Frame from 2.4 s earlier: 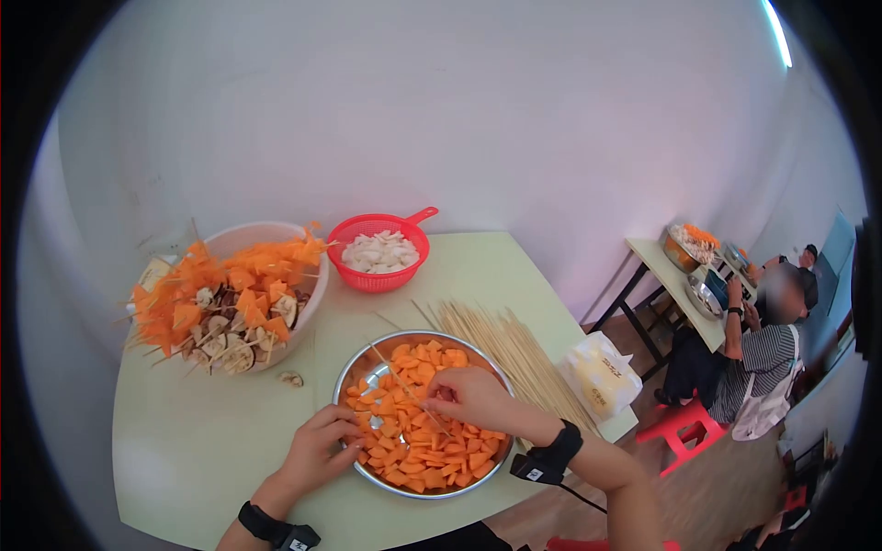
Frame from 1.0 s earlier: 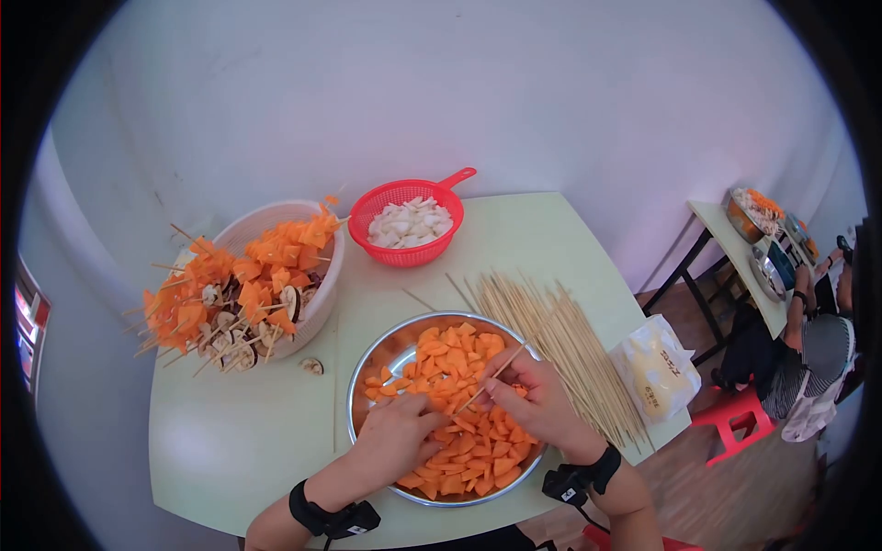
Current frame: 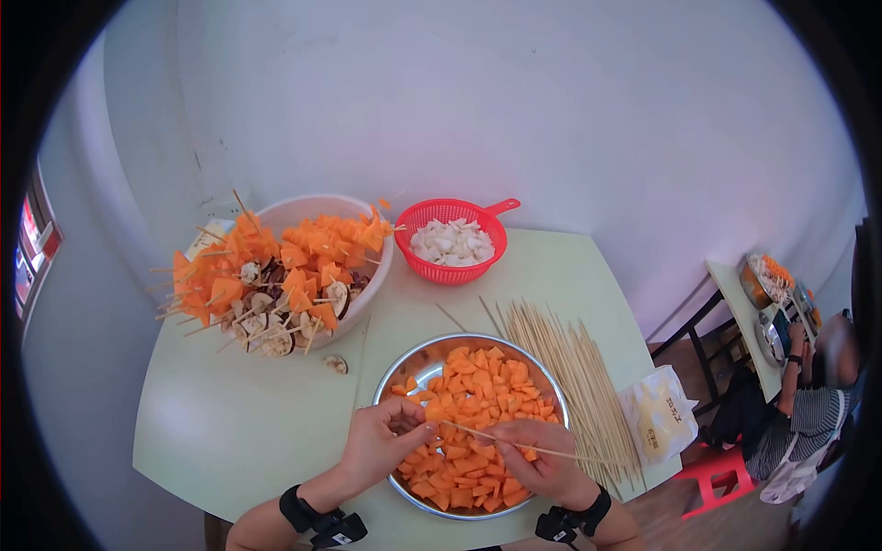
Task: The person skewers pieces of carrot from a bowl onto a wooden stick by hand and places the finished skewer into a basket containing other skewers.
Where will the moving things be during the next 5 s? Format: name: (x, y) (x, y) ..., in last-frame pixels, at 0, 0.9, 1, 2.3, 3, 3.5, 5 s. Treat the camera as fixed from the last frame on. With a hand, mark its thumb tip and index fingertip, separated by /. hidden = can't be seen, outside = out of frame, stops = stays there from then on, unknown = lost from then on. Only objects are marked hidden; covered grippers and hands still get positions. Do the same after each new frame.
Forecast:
wooden skewer: (521, 445) (517, 464) (518, 465) (413, 403) (416, 396) (413, 393) (507, 425)
carrot piece: (433, 417) (432, 416) (432, 413) (421, 413) (425, 409) (456, 439) (573, 418)
left hand: (432, 428)/(424, 425) (434, 426)/(426, 423) (434, 425)/(427, 423) (423, 436)/(416, 427) (416, 427)/(409, 416) (448, 455)/(441, 443) (396, 433)/(404, 419)
right hand: (501, 443)/(496, 437) (477, 447)/(501, 459) (476, 445)/(501, 459) (465, 445)/(468, 449) (463, 453)/(464, 455) (462, 452)/(467, 456) (524, 422)/(499, 431)

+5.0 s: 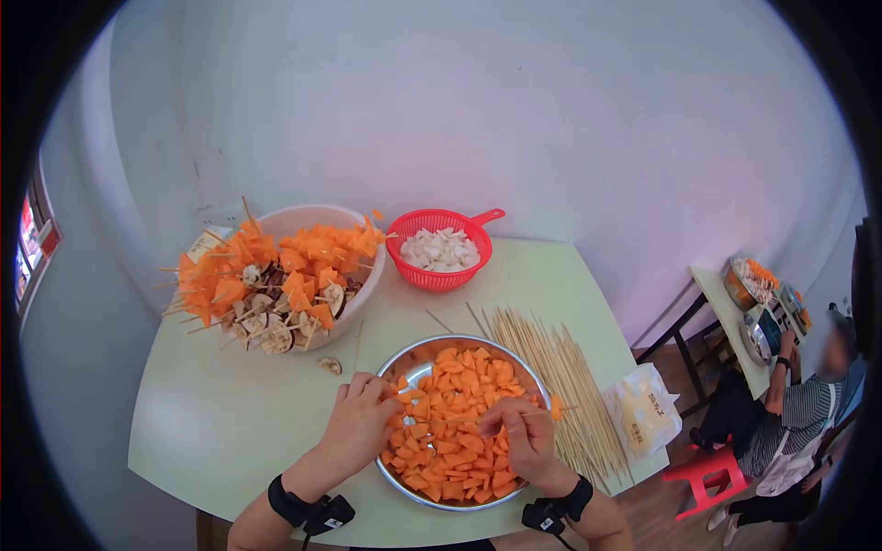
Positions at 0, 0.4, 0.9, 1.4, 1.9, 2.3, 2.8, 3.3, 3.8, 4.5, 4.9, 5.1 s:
wooden skewer: (493, 416) (496, 424) (490, 428) (494, 436) (493, 442) (439, 404) (426, 395) (407, 407) (392, 399) (443, 412) (437, 408) (470, 438)
carrot piece: (555, 408) (561, 437) (556, 445) (560, 459) (555, 463) (497, 425) (481, 416) (451, 438) (451, 439) (467, 429) (505, 425) (530, 463)
carrot piece: hidden (404, 402) (403, 392) (414, 402) (420, 413) (384, 380) (367, 362) (414, 412) (430, 431) (456, 422) (490, 423) (519, 459)
left hand: (389, 428)/(397, 415) (398, 403)/(394, 398) (395, 399)/(392, 397) (405, 406)/(401, 404) (417, 421)/(410, 414) (379, 387)/(371, 384) (363, 375)/(356, 368) (399, 422)/(393, 415) (421, 440)/(415, 436) (414, 420)/(400, 412) (362, 370)/(381, 380) (393, 395)/(410, 404)
right hand: (509, 412)/(486, 422) (493, 430)/(485, 421) (486, 434)/(477, 426) (487, 437)/(497, 439) (476, 442)/(496, 448) (463, 442)/(479, 428) (485, 425)/(491, 431) (458, 448)/(464, 451) (454, 451)/(460, 453) (468, 439)/(476, 445) (496, 429)/(497, 420) (464, 451)/(459, 425)

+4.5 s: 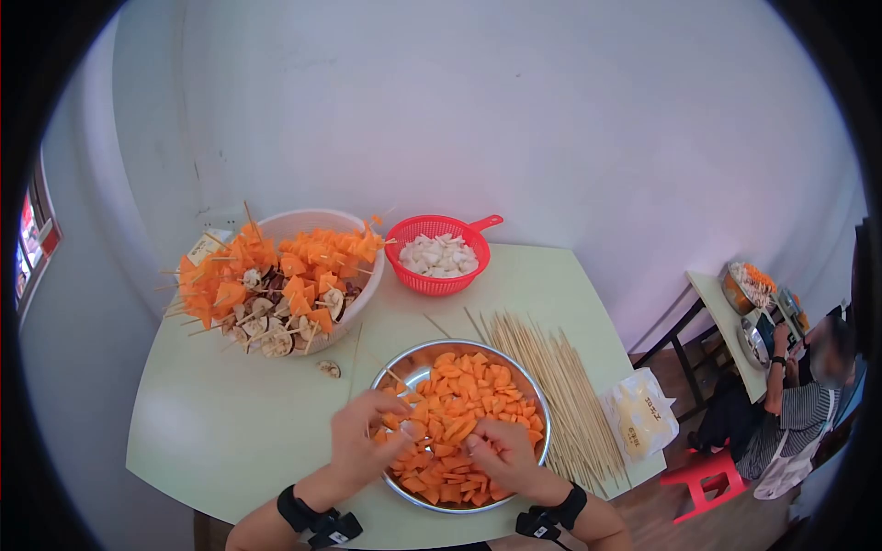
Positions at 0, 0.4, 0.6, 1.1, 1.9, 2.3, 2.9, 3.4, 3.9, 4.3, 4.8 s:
wooden skewer: (441, 416) (435, 412) (468, 441) (509, 417) (509, 429) (499, 434) (503, 435) (503, 417) (501, 418) (499, 417) (492, 415)
carrot piece: (464, 433) (502, 428) (526, 465) (573, 413) (575, 438) (562, 450) (547, 446) (571, 431) (561, 430) (558, 427) (556, 424)
carrot piece: (453, 426) (487, 427) (515, 461) (562, 413) (564, 436) (551, 446) (537, 442) (561, 427) (550, 426) (547, 423) (544, 420)
carrot piece: hidden hidden hidden (418, 410) (420, 406) (421, 406) (444, 422) (420, 412) (352, 381) stops
left hand: (412, 423)/(398, 416) (361, 374)/(380, 383) (392, 398)/(408, 407) (414, 424)/(414, 408) (411, 412)/(407, 407) (413, 413)/(408, 410) (436, 426)/(434, 419) (412, 425)/(410, 418) (345, 380)/(343, 372) (395, 406)/(400, 388) (400, 421)/(406, 411)
right hand: (466, 442)/(473, 448) (492, 432)/(494, 423) (461, 453)/(456, 428) (506, 410)/(492, 419) (502, 426)/(487, 428) (481, 434)/(478, 431) (478, 428)/(468, 429) (503, 412)/(489, 415) (493, 416)/(481, 417) stops

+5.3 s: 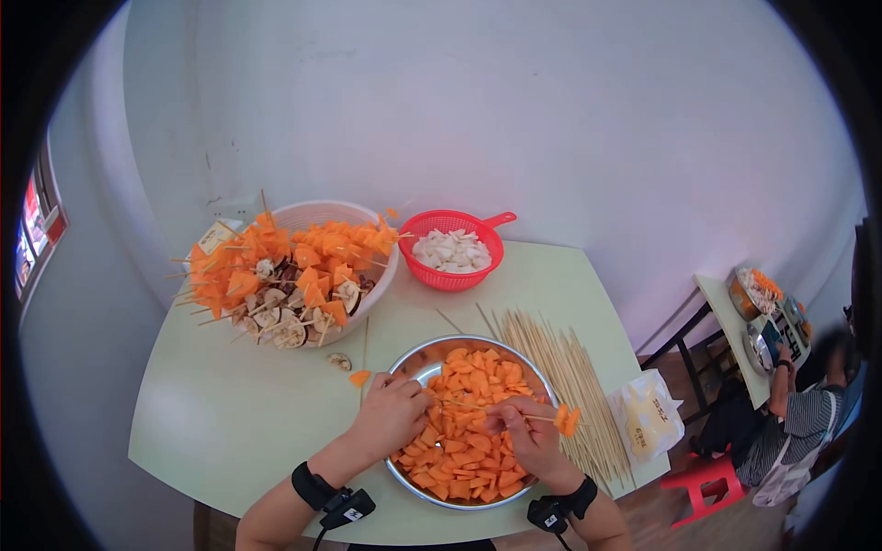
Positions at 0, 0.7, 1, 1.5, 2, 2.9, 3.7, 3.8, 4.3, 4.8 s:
wooden skewer: (510, 412) (514, 420) (518, 423) (517, 427) (506, 453) (514, 436) (519, 439) (510, 451) (516, 455) (531, 411)
carrot piece: (572, 423) (581, 425) (585, 434) (583, 443) (549, 482) (574, 459) (581, 462) (563, 484) (570, 486) (600, 406)
carrot piece: (561, 419) (570, 422) (573, 431) (571, 439) (541, 475) (564, 455) (573, 460) (554, 478) (561, 481) (590, 407)
carrot piece: hidden (435, 405) (437, 404) (437, 404) (434, 399) (440, 402) (444, 404) (444, 402) (449, 416) (461, 415)
left hand: (420, 419)/(428, 405) (427, 413)/(429, 400) (427, 405)/(426, 398) (428, 405)/(425, 397) (425, 399)/(421, 391) (429, 401)/(425, 395) (431, 407)/(427, 397) (431, 404)/(425, 396) (438, 415)/(432, 406) (450, 422)/(453, 400)
right hand: (507, 409)/(489, 413) (514, 413)/(499, 427) (512, 421)/(502, 430) (505, 428)/(499, 430) (476, 446)/(474, 428) (486, 432)/(492, 422) (482, 436)/(489, 423) (479, 438)/(480, 420) (477, 439)/(485, 431) (499, 413)/(500, 420)

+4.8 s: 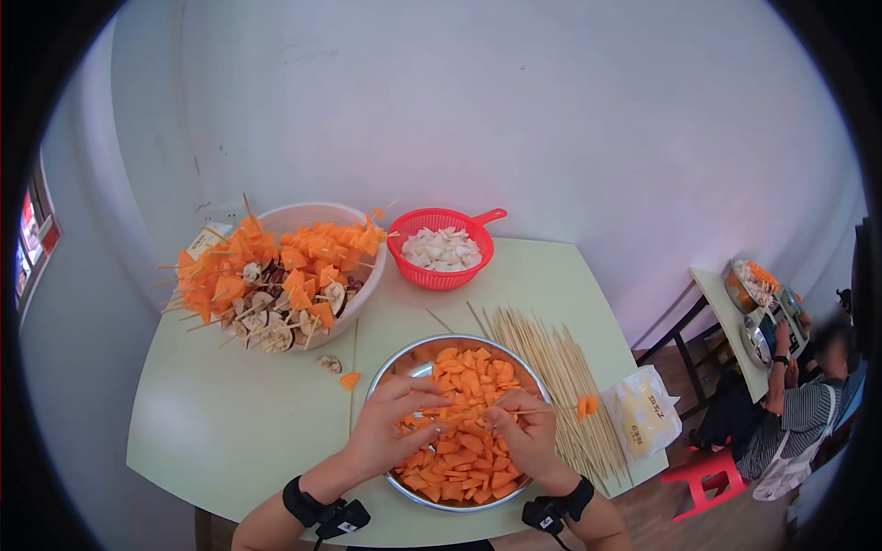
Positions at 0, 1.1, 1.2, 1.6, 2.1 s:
wooden skewer: (521, 412) (462, 384) (439, 396) (405, 414) (397, 424)
carrot piece: (593, 405) (529, 366) (506, 382) (468, 406) (462, 412)
carrot piece: (582, 406) (520, 368) (495, 385) (459, 406) (451, 413)
carrot piece: (449, 416) (403, 395) (416, 402) (425, 408) (439, 415)
left hand: (439, 424)/(441, 401) (401, 408)/(397, 396) (409, 419)/(406, 404) (418, 430)/(412, 411) (436, 431)/(434, 411)
right hand: (489, 414)/(490, 420) (538, 363)/(528, 372) (522, 374)/(513, 385) (478, 407)/(472, 413) (474, 413)/(465, 419)

